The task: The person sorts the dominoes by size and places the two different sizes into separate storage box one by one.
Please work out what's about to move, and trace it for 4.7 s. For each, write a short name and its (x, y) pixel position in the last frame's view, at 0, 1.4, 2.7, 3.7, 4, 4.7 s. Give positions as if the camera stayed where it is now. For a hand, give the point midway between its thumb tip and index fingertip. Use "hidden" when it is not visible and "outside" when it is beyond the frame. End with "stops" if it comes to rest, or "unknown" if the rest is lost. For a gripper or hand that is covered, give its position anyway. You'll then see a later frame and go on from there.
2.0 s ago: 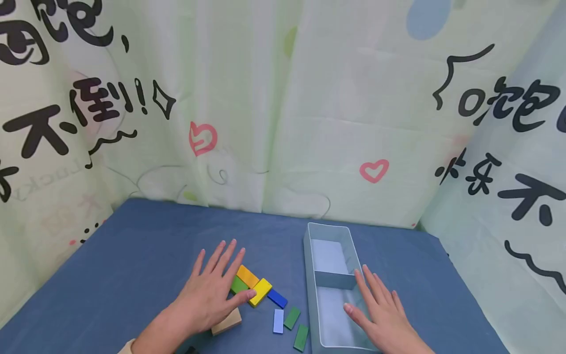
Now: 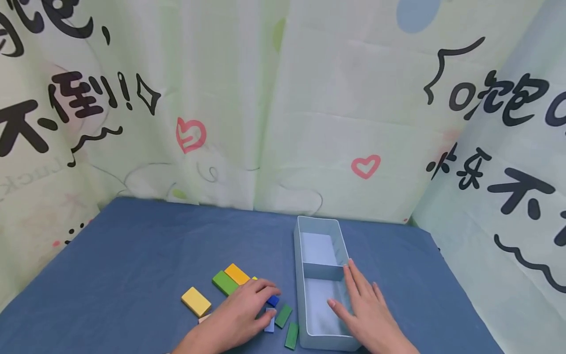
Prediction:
small dark green domino: (292, 335) (292, 335) (288, 342) (289, 347) (283, 343) (281, 328)
left hand: (287, 300) (306, 334) (300, 342) (296, 349) (301, 344) (297, 328)

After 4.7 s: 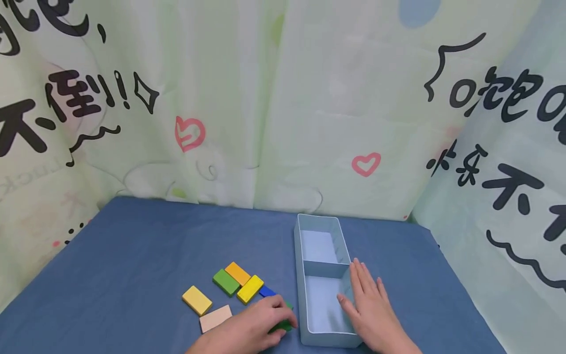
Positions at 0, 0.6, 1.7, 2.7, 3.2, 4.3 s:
small dark green domino: (282, 326) (288, 309) hidden hidden hidden hidden
left hand: (297, 326) (295, 309) (326, 279) (333, 296) (334, 287) (327, 266)

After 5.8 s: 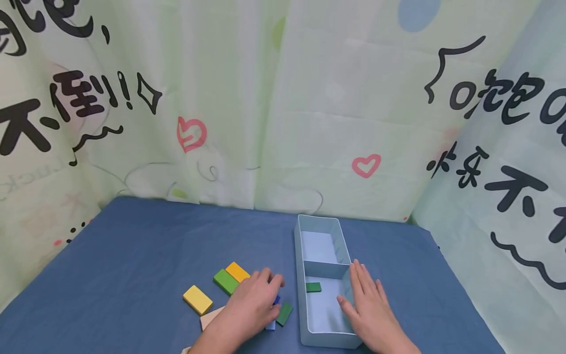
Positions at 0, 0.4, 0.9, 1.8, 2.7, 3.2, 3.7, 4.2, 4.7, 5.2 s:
small light blue domino: (271, 323) (271, 323) (271, 323) hidden (269, 324) (269, 320) (273, 311) (275, 305) (277, 304) (280, 302)
left hand: (289, 295) (288, 311) (284, 314) (280, 311) (278, 320) (277, 313) (282, 308) (283, 303) (282, 299) (287, 299)

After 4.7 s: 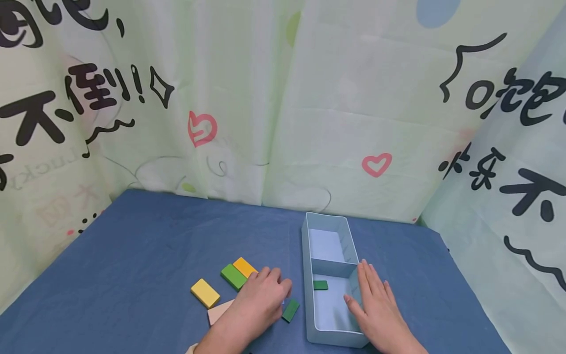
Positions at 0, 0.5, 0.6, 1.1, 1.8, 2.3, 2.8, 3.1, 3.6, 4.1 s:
left hand: (289, 297) (294, 298) (297, 296) (320, 287) (352, 289) (341, 296) (341, 298) (342, 293) stops

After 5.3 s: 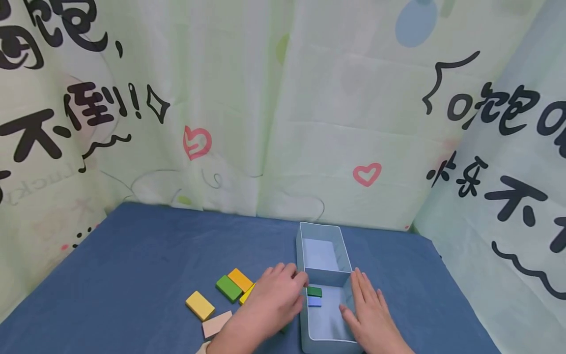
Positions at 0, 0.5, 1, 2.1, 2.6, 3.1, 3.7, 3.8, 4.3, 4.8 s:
small dark green domino: hidden (287, 318) (287, 318) (287, 330) (285, 330) (284, 330) (285, 329) (284, 329) (286, 323) (295, 305)
left hand: (310, 291) (295, 291) (299, 308) (297, 333) (295, 331) (294, 327) (293, 327) (294, 327) (294, 318) (302, 303)

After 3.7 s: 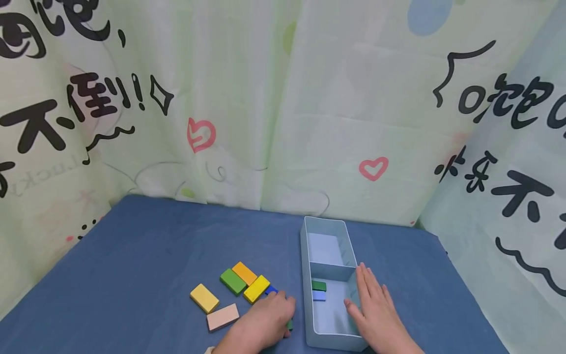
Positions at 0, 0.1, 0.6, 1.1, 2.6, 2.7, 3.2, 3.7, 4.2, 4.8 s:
small dark green domino: (289, 324) (289, 323) (291, 318) (300, 300) hidden hidden hidden hidden hidden hidden
left hand: (298, 322) (299, 322) (298, 313) (307, 298) (343, 299) (343, 300) (340, 305) (342, 308) (339, 299) (339, 293)

